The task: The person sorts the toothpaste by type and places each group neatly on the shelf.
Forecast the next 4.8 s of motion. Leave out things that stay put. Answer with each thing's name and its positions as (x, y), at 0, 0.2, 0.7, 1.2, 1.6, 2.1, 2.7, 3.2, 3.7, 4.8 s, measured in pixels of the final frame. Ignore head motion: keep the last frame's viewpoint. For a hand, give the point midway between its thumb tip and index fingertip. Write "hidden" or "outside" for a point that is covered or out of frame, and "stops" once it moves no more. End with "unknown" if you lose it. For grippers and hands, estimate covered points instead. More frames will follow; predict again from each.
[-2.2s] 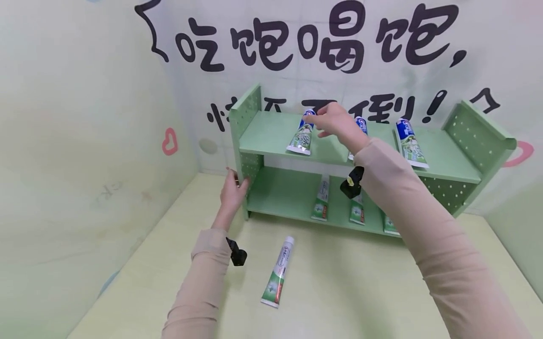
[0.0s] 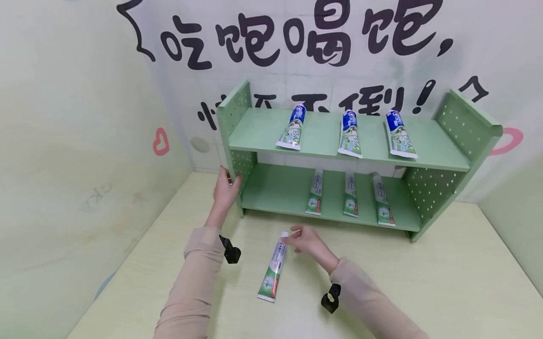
green and white toothpaste tube: (274, 268) (274, 268) (274, 268) (274, 266) (275, 266) (280, 265) (289, 242) (288, 227) (289, 216) (282, 196)
right hand: (278, 234) (276, 243) (272, 249) (268, 248) (267, 249) (270, 245) (279, 222) (278, 209) (282, 200) (276, 183)

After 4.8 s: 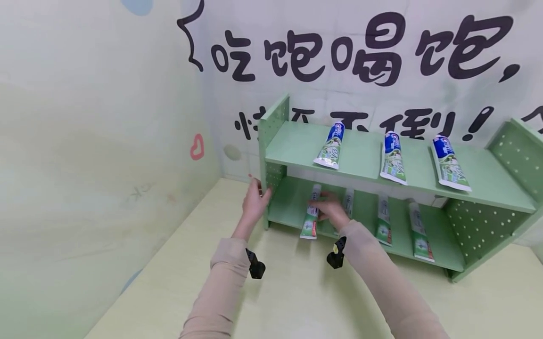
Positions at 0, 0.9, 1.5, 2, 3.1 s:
right hand: (305, 199) (303, 195) (304, 194) (306, 194) (335, 206)

